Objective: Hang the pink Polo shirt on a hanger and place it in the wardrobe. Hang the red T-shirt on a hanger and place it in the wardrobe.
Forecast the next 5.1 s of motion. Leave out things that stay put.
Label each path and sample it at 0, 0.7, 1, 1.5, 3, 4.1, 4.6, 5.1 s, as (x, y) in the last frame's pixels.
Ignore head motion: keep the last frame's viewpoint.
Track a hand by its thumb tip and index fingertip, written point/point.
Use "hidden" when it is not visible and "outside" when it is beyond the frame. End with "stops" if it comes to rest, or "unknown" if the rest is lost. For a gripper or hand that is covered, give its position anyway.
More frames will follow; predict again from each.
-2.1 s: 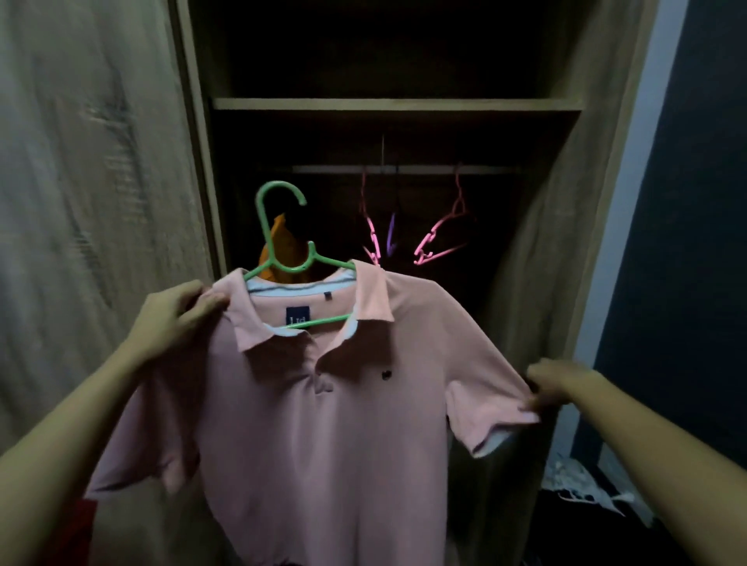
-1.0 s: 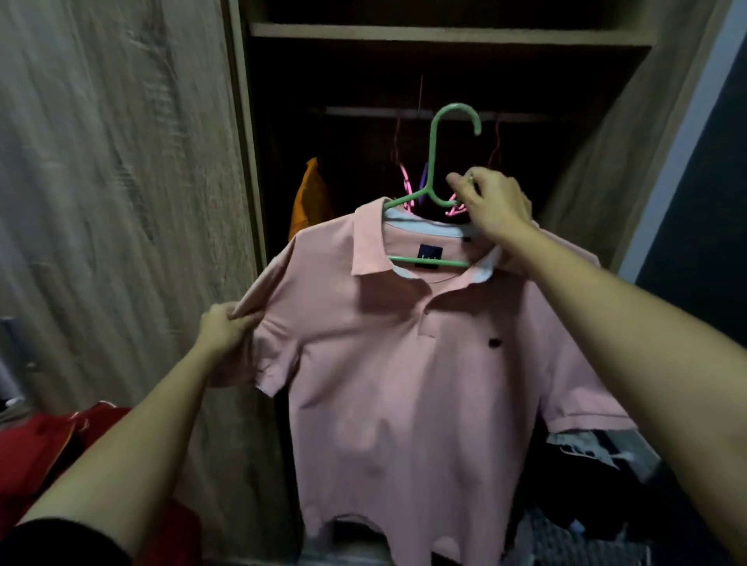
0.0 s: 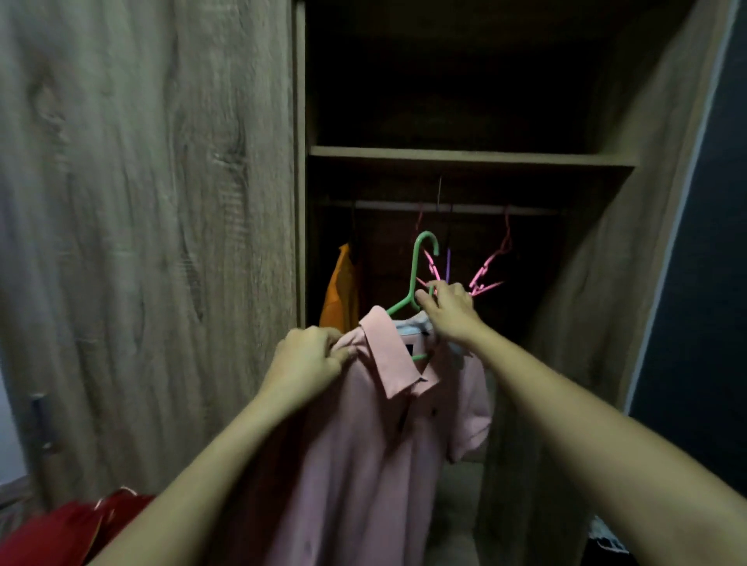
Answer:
pink polo shirt: (373, 438) (393, 376) (391, 329) (375, 316) hidden (392, 326) stops
green plastic hanger: (417, 298) (397, 251) (389, 231) (388, 222) hidden hidden hidden hidden
red polo shirt: (58, 534) hidden hidden hidden outside (153, 495) (294, 500) (302, 533)
left hand: (354, 343)/(345, 350) (342, 285)/(334, 281) (349, 274)/(325, 264) (347, 278)/(350, 280) outside outside (263, 456)/(275, 463) (248, 392)/(248, 402)
right hand: (420, 289)/(426, 294) (392, 267)/(381, 273) (385, 241)/(382, 252) (376, 250)/(377, 251) (18, 555)/(74, 524) (207, 246)/(185, 253) (283, 259)/(276, 265) (337, 334)/(332, 331)

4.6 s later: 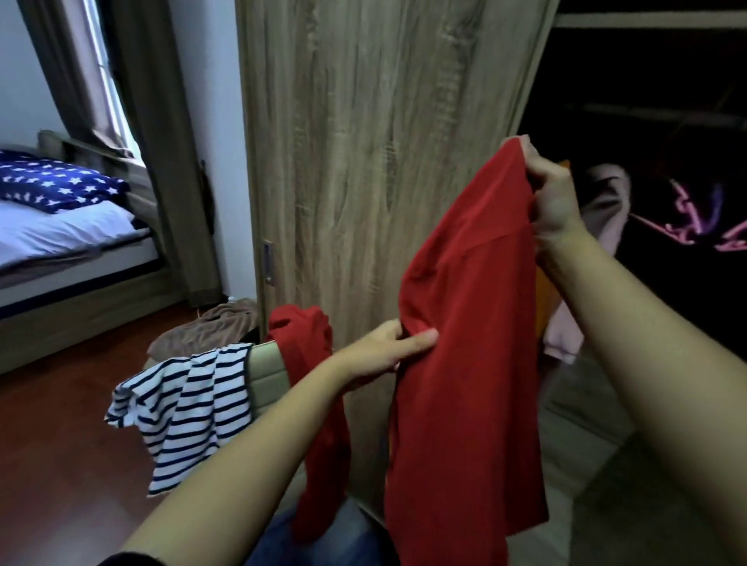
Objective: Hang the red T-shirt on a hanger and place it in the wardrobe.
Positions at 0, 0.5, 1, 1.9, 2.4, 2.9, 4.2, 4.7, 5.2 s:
red polo shirt: (467, 373) (456, 403) (431, 427) (486, 399) (477, 409) (466, 405) (632, 377) outside (728, 363)
pink plastic hanger: (677, 208) (677, 208) (677, 208) (677, 208) (677, 208) (677, 208) (677, 208) (680, 198) (684, 185)
left hand: (439, 330)/(444, 341) (440, 272)/(440, 280) (457, 244)/(467, 238) (475, 228)/(458, 203) (416, 237)/(424, 227) (429, 287)/(460, 274) (588, 188)/(598, 182) (696, 179)/(681, 204) (690, 184)/(707, 175)
right hand: (514, 143)/(510, 145) (528, 248)/(521, 244) (453, 361)/(478, 317) (544, 285)/(514, 253) (620, 343)/(583, 330) (624, 308)/(615, 310) outside/(733, 274) outside outside

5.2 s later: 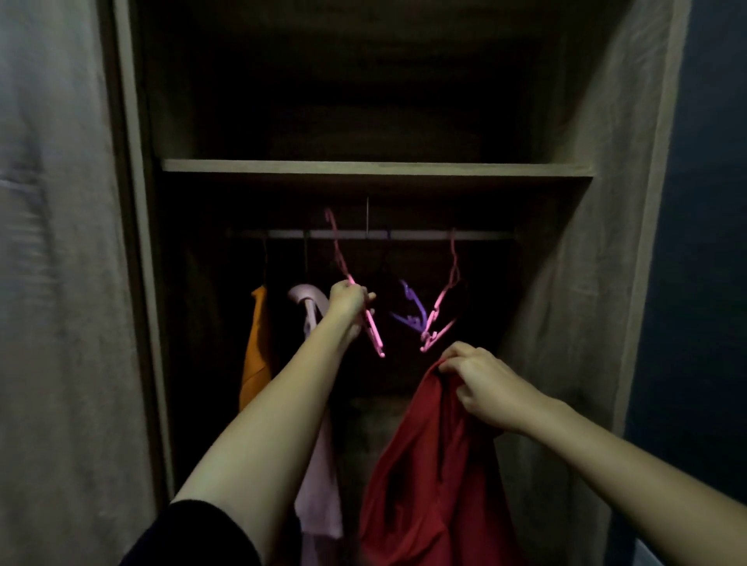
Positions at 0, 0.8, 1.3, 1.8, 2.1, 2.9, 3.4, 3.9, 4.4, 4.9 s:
red polo shirt: (438, 484) outside outside outside outside outside outside outside outside outside
pink plastic hanger: (356, 298) (229, 517) (291, 474) (343, 386) (412, 422) (364, 432) (285, 392) (334, 419) (352, 401) (376, 367)
left hand: (359, 296)/(364, 288) (142, 540)/(160, 531) (227, 495)/(247, 480) outside/(317, 544) outside/(252, 507) (270, 455)/(262, 419) (192, 422)/(198, 408) (212, 450)/(223, 443) (214, 450)/(170, 473) (276, 427)/(281, 445)
right hand: (461, 381)/(430, 363) (436, 438)/(409, 403) (331, 440)/(344, 409) (381, 366)/(409, 366) (450, 410)/(481, 423) (409, 401)/(423, 426) (489, 407)/(491, 396) (417, 419)/(434, 426) (321, 414)/(336, 402) (322, 383)/(342, 383)

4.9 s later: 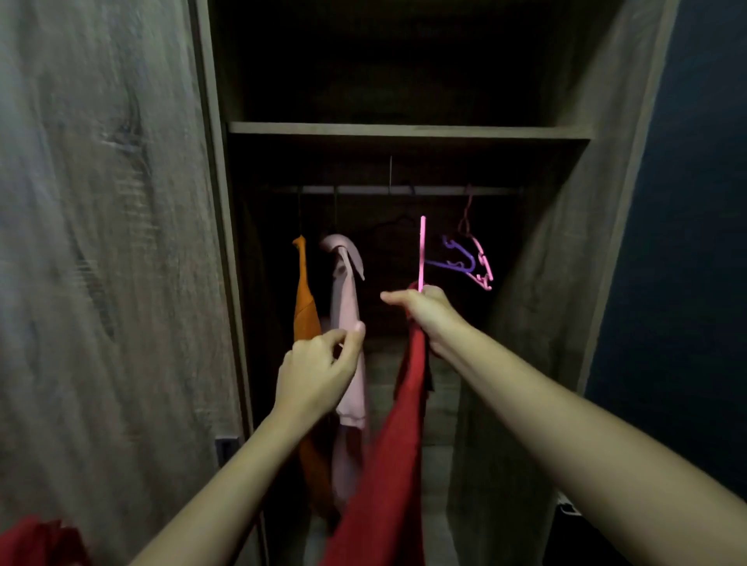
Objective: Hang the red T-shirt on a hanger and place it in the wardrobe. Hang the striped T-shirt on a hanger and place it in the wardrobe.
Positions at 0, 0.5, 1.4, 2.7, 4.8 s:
red polo shirt: (391, 467) (423, 372) (397, 324) hidden (365, 348)
pink plastic hanger: (420, 289) (406, 265) (374, 225) hidden (359, 227)
navy and white striped shirt: hidden hidden hidden outside (220, 409)
left hand: (362, 324)/(357, 342) (363, 276)/(339, 256) (351, 276)/(343, 242) outside (176, 401)/(158, 346)
right hand: (380, 302)/(395, 301) (405, 280)/(397, 278) (370, 242)/(372, 239) outside (239, 288)/(220, 291)

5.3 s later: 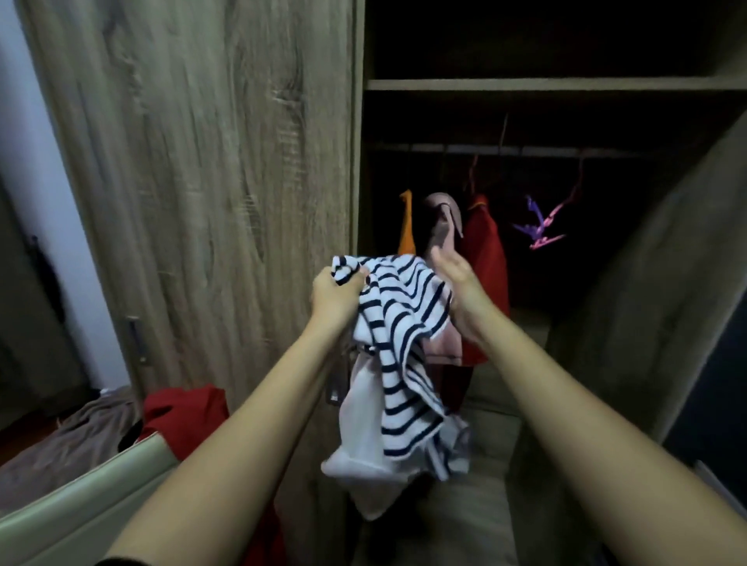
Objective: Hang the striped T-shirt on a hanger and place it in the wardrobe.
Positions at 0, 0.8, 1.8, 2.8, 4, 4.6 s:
navy and white striped shirt: (397, 368) (394, 376) (408, 423) (350, 484) (410, 460) (490, 398)
left hand: (369, 266)/(363, 271) (375, 285)/(342, 262) (375, 372)/(385, 346) (325, 399)/(334, 385) (321, 330)/(341, 337) (438, 273)/(443, 286)
right hand: (424, 248)/(436, 245) (408, 294)/(405, 284) (429, 306)/(450, 294) (400, 352)/(380, 354) (522, 370)/(505, 370) (593, 275)/(555, 267)

